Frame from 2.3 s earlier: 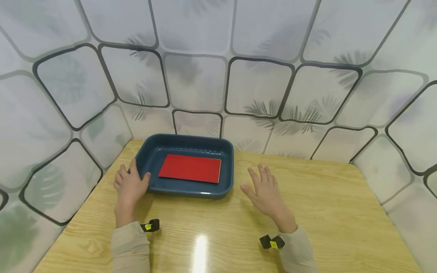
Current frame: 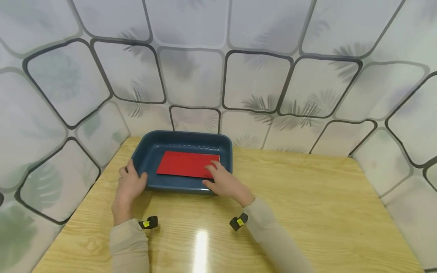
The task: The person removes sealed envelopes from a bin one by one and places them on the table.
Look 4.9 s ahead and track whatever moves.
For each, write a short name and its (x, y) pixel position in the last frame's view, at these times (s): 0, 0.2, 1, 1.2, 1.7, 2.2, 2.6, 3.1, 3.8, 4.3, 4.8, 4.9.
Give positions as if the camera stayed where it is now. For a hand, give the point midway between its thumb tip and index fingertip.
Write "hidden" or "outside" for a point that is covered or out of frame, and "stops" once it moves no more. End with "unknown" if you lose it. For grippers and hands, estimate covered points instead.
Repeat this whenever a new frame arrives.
right hand: (204, 175) (202, 172) (203, 166) (201, 165) (206, 161) (207, 167) (209, 167) (212, 166) (211, 166) (209, 160) (208, 156) (209, 155)

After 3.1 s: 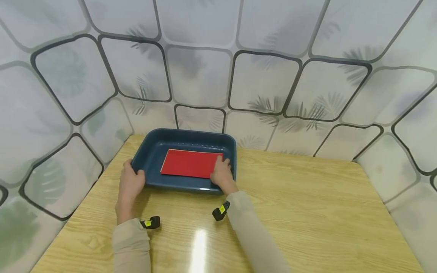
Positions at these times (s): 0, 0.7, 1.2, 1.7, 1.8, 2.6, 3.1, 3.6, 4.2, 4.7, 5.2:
red envelope: (192, 164) (192, 164) (189, 162) (190, 161) (192, 162) (198, 162) (206, 161) (216, 164) (230, 162) (254, 159) (269, 162)
right hand: (216, 166) (215, 166) (213, 160) (213, 156) (214, 155) (221, 155) (229, 155) (241, 158) (255, 159) (282, 160) (295, 166)

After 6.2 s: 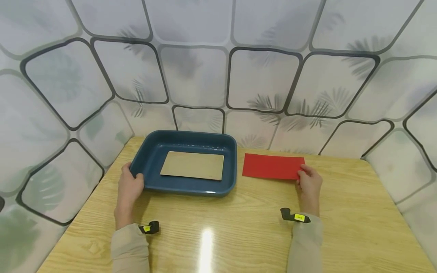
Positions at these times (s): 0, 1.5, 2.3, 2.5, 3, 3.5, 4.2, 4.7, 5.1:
right hand: (299, 167) (298, 170) (295, 167) (291, 166) (282, 163) (267, 159) (262, 158) (242, 162) (223, 171)

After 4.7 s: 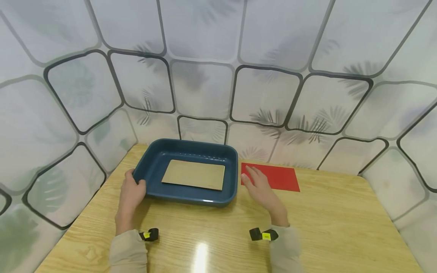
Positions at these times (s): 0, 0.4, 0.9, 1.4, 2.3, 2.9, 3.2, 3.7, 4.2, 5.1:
right hand: (243, 171) (224, 179) (217, 182) (214, 182) (207, 179) (208, 179) (208, 179) (209, 181) (213, 190) (215, 185)

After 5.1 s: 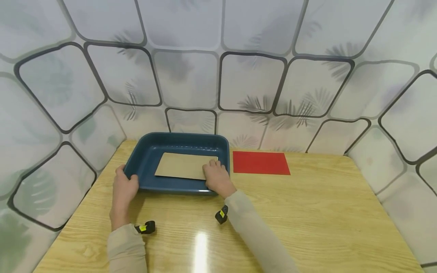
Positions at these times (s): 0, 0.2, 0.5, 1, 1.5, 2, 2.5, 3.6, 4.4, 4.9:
brown paper envelope: (187, 166) (187, 166) (186, 166) (186, 165) (187, 164) (186, 164) (185, 163) (186, 162) (188, 162) (199, 159)
right hand: (207, 176) (208, 176) (207, 176) (207, 177) (206, 177) (206, 176) (207, 170) (210, 162) (214, 157) (228, 158)

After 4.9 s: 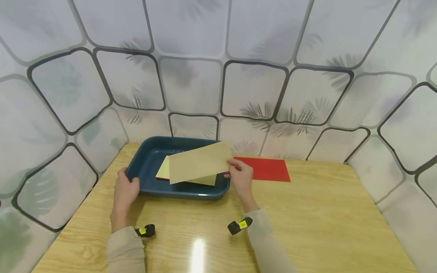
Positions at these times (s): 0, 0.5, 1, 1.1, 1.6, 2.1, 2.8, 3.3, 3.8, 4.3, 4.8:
brown paper envelope: (201, 163) (207, 164) (218, 160) (221, 160) (241, 156) (253, 157) (268, 166) (263, 171) stops
right hand: (229, 163) (236, 166) (246, 166) (250, 165) (268, 164) (280, 167) (292, 176) (290, 178) stops

